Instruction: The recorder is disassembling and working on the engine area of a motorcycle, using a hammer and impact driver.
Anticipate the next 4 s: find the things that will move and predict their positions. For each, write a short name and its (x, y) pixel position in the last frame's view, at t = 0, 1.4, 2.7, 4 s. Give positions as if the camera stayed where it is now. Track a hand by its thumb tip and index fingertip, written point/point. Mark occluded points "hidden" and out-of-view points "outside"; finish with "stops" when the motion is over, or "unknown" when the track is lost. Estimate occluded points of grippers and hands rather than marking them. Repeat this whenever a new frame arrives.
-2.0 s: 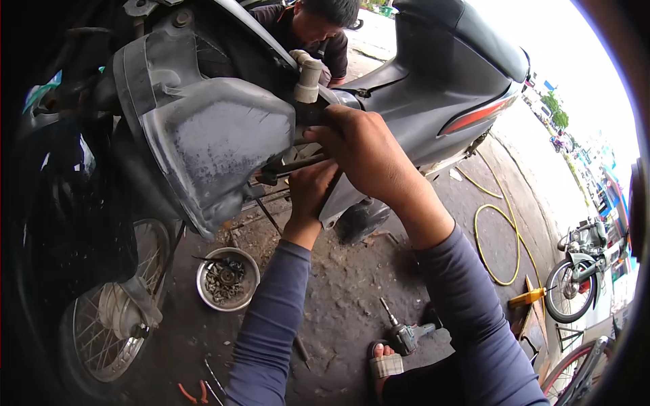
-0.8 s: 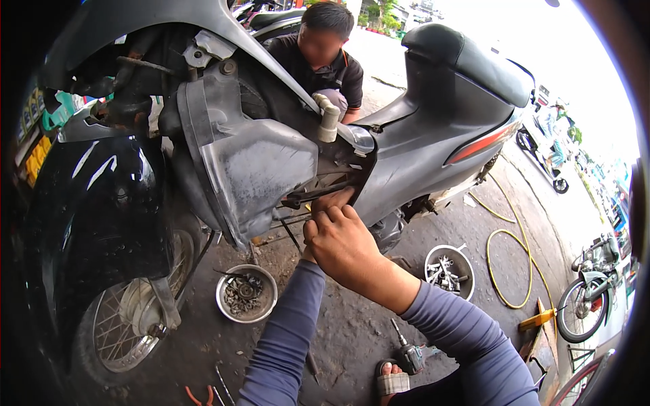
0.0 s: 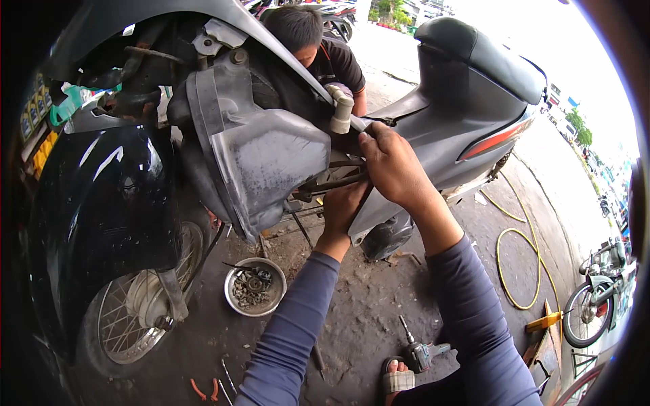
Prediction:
left hand: (377, 193)/(372, 186) (370, 210)/(372, 192) (329, 201)/(327, 183) (364, 204)/(360, 188)
right hand: (366, 137)/(372, 143) (289, 289)/(295, 278) (408, 319)/(399, 324) (376, 390)/(369, 384)

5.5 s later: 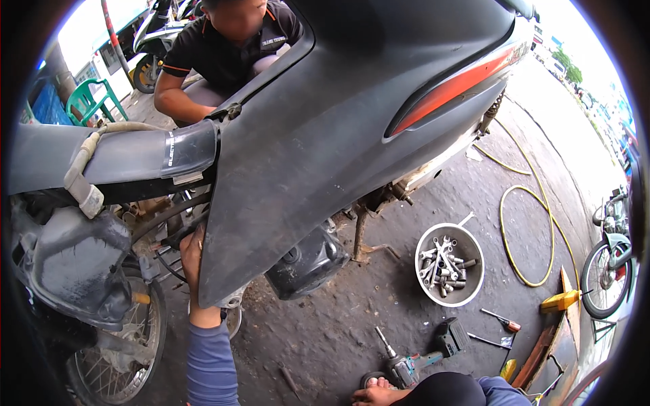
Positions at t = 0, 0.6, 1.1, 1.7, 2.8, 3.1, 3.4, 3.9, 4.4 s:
left hand: (208, 223)/(217, 215) (229, 240)/(228, 220) (239, 244)/(225, 222) (227, 238)/(216, 218) (229, 242)/(210, 218) (222, 239)/(217, 220) (228, 246)/(211, 227) (224, 250)/(198, 231) (222, 256)/(206, 238)

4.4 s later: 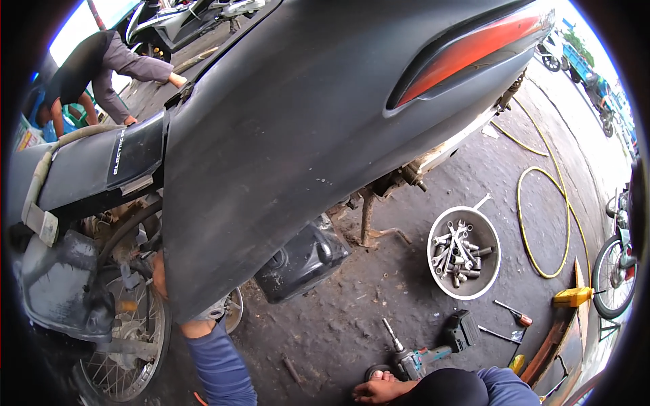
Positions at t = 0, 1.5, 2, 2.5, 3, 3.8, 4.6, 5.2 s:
long silver bolt: hidden hidden (310, 293) (330, 307) (347, 289) hidden hidden hidden
short silver bolt: hidden hidden hidden (335, 293) (348, 292) hidden hidden hidden
small metal sleeve: hidden (314, 318) (314, 318) (380, 275) (366, 303) hidden hidden hidden
left hand: (207, 255)/(189, 236) (258, 274)/(252, 261) (307, 308)/(310, 310) (333, 306)/(336, 309) (348, 297)/(346, 298) (192, 332)/(193, 328) outside (272, 332)/(280, 321)
right hand: (360, 398)/(358, 394) (333, 292)/(327, 276) (320, 307)/(320, 302) (398, 275)/(390, 265) (375, 300)/(378, 300) (366, 357)/(367, 353) (372, 355)/(373, 352) (393, 260)/(390, 247)

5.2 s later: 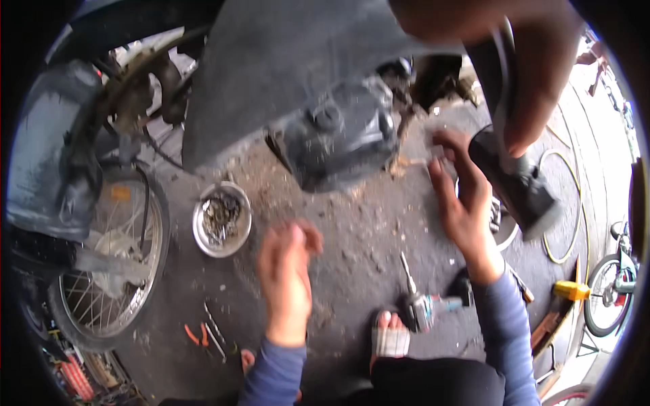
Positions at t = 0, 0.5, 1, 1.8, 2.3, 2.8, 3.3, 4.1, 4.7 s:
steel-handled sledge hammer: (513, 173) (513, 173) (513, 173) (513, 173) (513, 173) (513, 173) (513, 173) (374, 257) (360, 212)
left hand: (307, 235)/(316, 226) (298, 212)/(298, 205) (301, 257)/(297, 246) (267, 255)/(273, 242) (250, 264)/(257, 254) (244, 241)/(253, 235) (248, 236)/(243, 230) (269, 286)/(283, 255) (265, 404)/(276, 383)
right hand: (440, 176)/(438, 164) (394, 295)/(395, 286) (387, 338)/(395, 323) (202, 361)/(194, 328) (157, 403)/(147, 379) outside/(306, 402) (377, 248)/(363, 246) (383, 234)/(375, 235) (354, 191)/(347, 202)

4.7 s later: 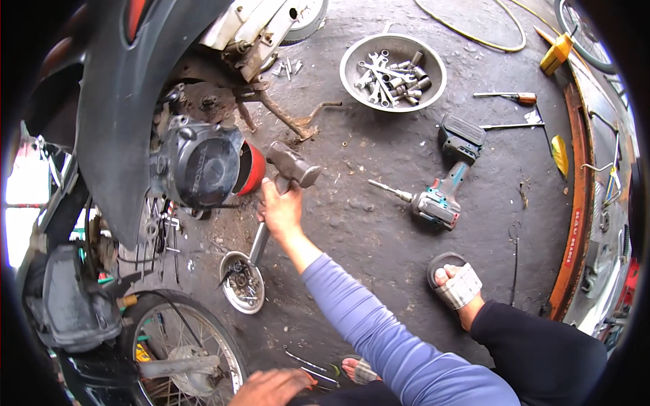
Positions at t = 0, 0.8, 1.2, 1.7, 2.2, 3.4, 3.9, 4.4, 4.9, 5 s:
steel-handled sledge hammer: (281, 188) (282, 200) (263, 190) (266, 190) (262, 193) (326, 203) (326, 255) (316, 234) (271, 228) (258, 235)
left hand: (316, 405)/(311, 378) (243, 320)/(236, 296) (238, 317)/(231, 295) (233, 323)/(226, 301) (228, 324)/(221, 303) (293, 371)/(285, 343) (295, 335)/(283, 321) (309, 352)/(304, 334) (283, 243)/(302, 232) (268, 235)/(285, 232)
right hand: (264, 179)/(268, 190) (262, 192)/(264, 196) (250, 192)/(253, 189) (248, 191)/(251, 189) (247, 190)/(252, 180) (322, 208)/(329, 202) (349, 242)/(347, 238) (330, 240)/(330, 225) (290, 239)/(288, 229) (267, 241)/(261, 231)

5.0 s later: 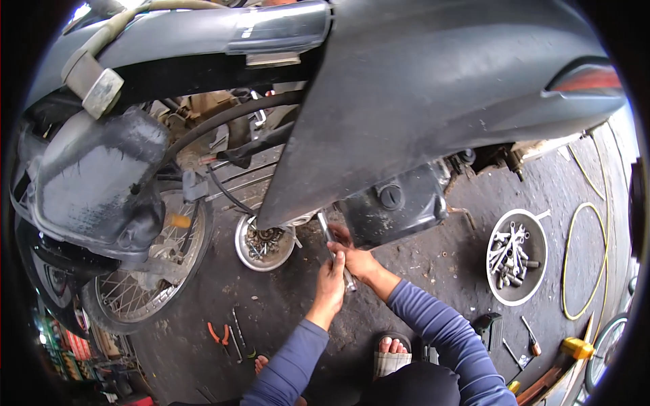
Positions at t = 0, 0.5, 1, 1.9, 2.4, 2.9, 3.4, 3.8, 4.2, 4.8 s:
steel-handled sledge hammer: (329, 238) hidden hidden (282, 157) hidden hidden hidden hidden hidden hidden
teal cordless impact driver: (469, 338) (469, 338) (469, 338) (469, 338) (446, 347) (472, 367) (485, 359) stops
deep steel socket: hidden hidden hidden hidden hidden hidden hidden hidden (475, 232) (412, 194)
left hand: (338, 251)/(348, 258) (303, 202)/(298, 198) (361, 199)/(379, 186) (385, 313)/(390, 302) (281, 328)/(275, 322) (316, 330)/(311, 324) (357, 334)/(355, 326) (357, 339)/(352, 330) (319, 248)/(362, 231) (332, 217)/(342, 195)
right hand: (328, 246)/(329, 229) (384, 279)/(387, 266) (392, 246)/(454, 194) (388, 331)/(386, 331) (432, 331)/(443, 332) (474, 336)/(476, 346) (510, 257)/(513, 260) (512, 267)/(513, 260) (476, 234)/(472, 231) (417, 191)/(407, 191)

